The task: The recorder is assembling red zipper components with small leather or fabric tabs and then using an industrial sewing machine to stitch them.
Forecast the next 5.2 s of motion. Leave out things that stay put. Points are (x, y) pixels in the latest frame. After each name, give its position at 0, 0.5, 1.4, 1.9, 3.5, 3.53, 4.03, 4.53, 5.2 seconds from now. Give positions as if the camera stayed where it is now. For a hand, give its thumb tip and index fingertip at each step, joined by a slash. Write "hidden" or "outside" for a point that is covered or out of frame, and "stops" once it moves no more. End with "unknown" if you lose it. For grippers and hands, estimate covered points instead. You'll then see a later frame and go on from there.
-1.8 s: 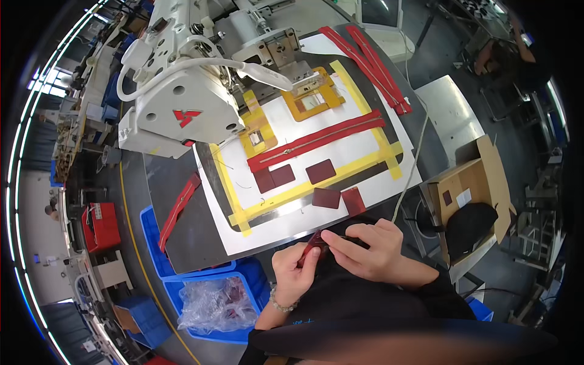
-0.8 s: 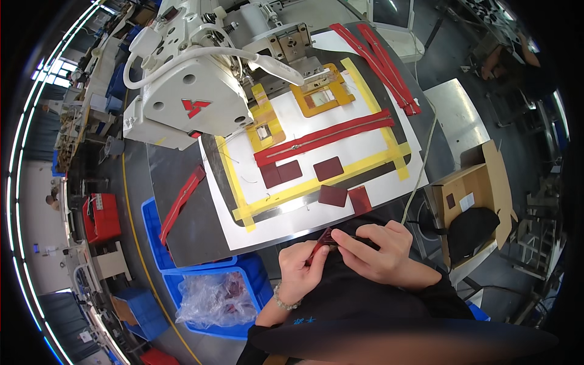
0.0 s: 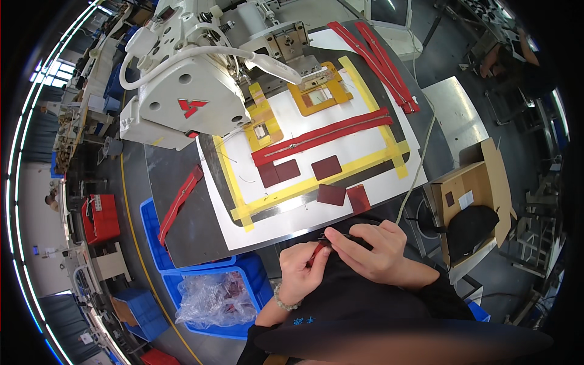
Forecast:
red zipper with maroon leather tab: (318, 247) (320, 245) (320, 244) (320, 249) (326, 258) (326, 258) (334, 248) (328, 248) (328, 253)
black thread snips: (355, 240) (357, 240) (359, 239) (360, 240) (360, 242) (360, 242) (365, 230) (364, 236) (361, 239)
left hand: (327, 248)/(326, 248) (326, 247)/(324, 248) (326, 246)/(324, 247) (328, 250)/(327, 254) (327, 261)/(326, 265) (327, 260)/(326, 264) (334, 251)/(330, 257) (332, 251)/(326, 256) (329, 256)/(323, 262)
right hand: (344, 245)/(334, 231) (345, 245)/(336, 231) (345, 244)/(334, 229) (354, 243)/(337, 234) (355, 246)/(335, 244) (355, 246)/(335, 243) (352, 233)/(343, 217) (361, 240)/(342, 234) (357, 244)/(335, 241)

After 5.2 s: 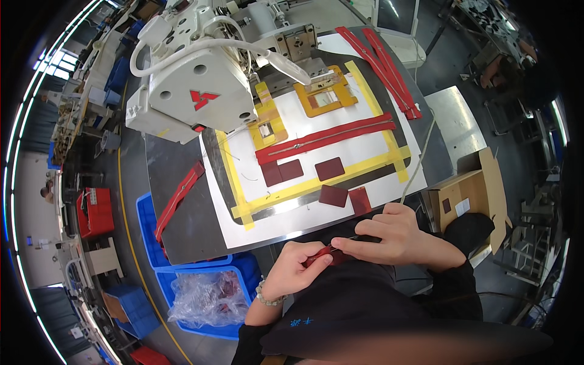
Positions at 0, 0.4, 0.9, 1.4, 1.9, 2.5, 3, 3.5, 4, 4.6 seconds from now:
red zipper with maroon leather tab: (328, 254) (329, 253) (334, 247) (323, 221) (316, 208) (327, 202) (324, 215) (322, 213) (324, 208) (323, 207)
black thread snips: (363, 239) (363, 236) (370, 224) (375, 174) (374, 163) (382, 166) stops
left hand: (330, 256)/(324, 263) (330, 256)/(328, 260) (332, 250)/(328, 256) (320, 221)/(332, 230) (310, 213)/(323, 214) (327, 223)/(323, 201) (321, 211)/(315, 202) (317, 208)/(316, 202) (311, 204)/(309, 197) (311, 214)/(308, 211)
right hand: (359, 244)/(338, 241) (349, 250)/(336, 241) (358, 235)/(346, 221) (371, 184)/(369, 157) (376, 173)/(370, 149) (329, 207)/(310, 206) (327, 219)/(325, 219) (330, 216)/(322, 216) (328, 213)/(330, 228) (328, 212)/(328, 208)

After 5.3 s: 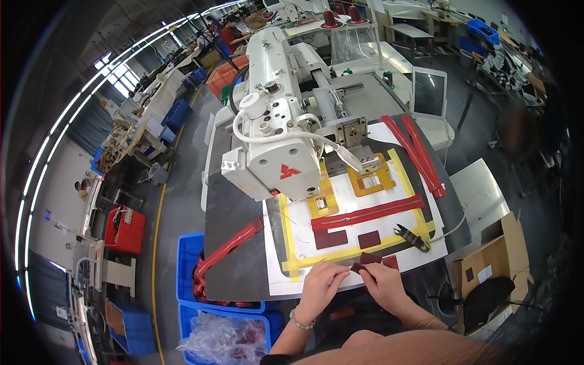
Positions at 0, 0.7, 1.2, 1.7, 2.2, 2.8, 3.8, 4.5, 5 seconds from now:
red zipper with maroon leather tab: (358, 268) (366, 281) (355, 278) (358, 287) (358, 286) (353, 294) (359, 273) (353, 302) (350, 285)
left hand: (345, 273)/(345, 270) (359, 290)/(361, 291) (352, 271)/(342, 272) (365, 284)/(344, 294) (375, 291)/(359, 303) (375, 314)/(355, 324) (354, 276)/(339, 278) (354, 305)/(343, 311) (346, 298)/(328, 315)
right hand: (362, 273)/(363, 269) (360, 269)/(364, 267) (355, 281)/(362, 280) (353, 287)/(360, 286) (356, 285)/(352, 289) (352, 283)/(347, 294) (360, 272)/(358, 278) (347, 287)/(342, 300) (354, 273)/(348, 289)

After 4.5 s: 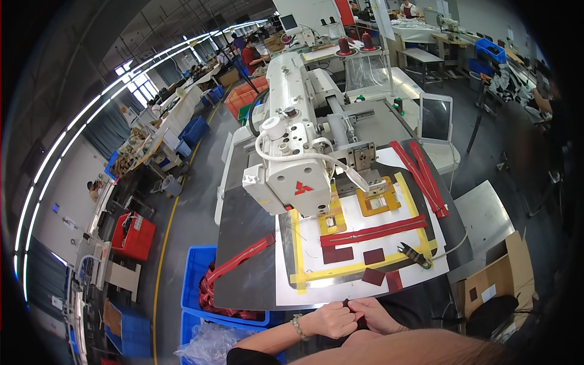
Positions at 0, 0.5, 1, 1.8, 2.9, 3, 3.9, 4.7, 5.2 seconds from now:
red zipper with maroon leather tab: (357, 316) (355, 297) (357, 287) (354, 276) (345, 284) (347, 284) stops
black thread snips: (414, 255) (414, 255) (414, 255) (414, 255) (418, 259) (412, 267) (370, 293) (374, 291) (378, 294)
left hand: (357, 318)/(346, 323) (350, 309)/(331, 325) (324, 284)/(313, 291) (358, 286)/(351, 269) (346, 287)/(355, 283) (347, 287)/(354, 284) (347, 288)/(350, 286) (350, 292)/(349, 294) (347, 287)/(354, 287)
right hand: (351, 301)/(346, 313) (359, 286)/(353, 302) (363, 279)/(356, 293) (361, 288)/(356, 265) (414, 263)/(419, 257) (409, 271)/(411, 267) (363, 294)/(367, 290) (365, 293)/(371, 288) (368, 301)/(372, 276)

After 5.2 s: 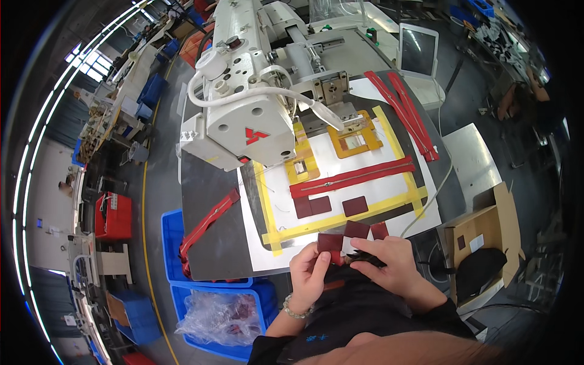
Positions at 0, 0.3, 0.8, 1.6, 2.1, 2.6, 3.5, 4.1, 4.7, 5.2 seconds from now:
red zipper with maroon leather tab: (332, 247) (332, 256) (337, 262) (342, 263) (344, 264) (343, 261) (348, 264) stops
left hand: (327, 250)/(335, 249) (327, 255)/(330, 258) (335, 261)/(337, 261) (340, 259)/(345, 263) (340, 259)/(345, 263) (340, 258)/(344, 264) (343, 259)/(346, 266) (348, 262)/(349, 269) (349, 259)/(351, 268) (351, 257)/(354, 269)
right hand: (353, 266)/(355, 238) (369, 264)/(352, 252) (370, 258)/(346, 253) (374, 265)/(350, 252) (368, 263)/(347, 250) (365, 263)/(355, 246) (371, 263)/(350, 255) (373, 263)/(351, 258) (381, 258)/(353, 257) (374, 262)/(356, 258)

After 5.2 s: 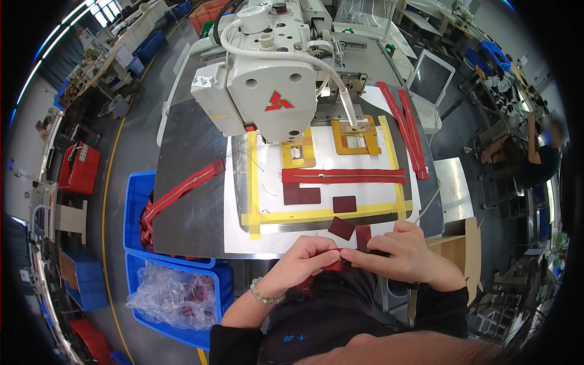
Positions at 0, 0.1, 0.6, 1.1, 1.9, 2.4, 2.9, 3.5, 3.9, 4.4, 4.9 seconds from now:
right hand: (362, 261)/(348, 255) (361, 261)/(347, 254) (354, 261)/(343, 248) (350, 262)/(343, 246) (361, 266)/(345, 252) (356, 266)/(345, 254) (355, 267)/(351, 257) (359, 265)/(355, 253) stops

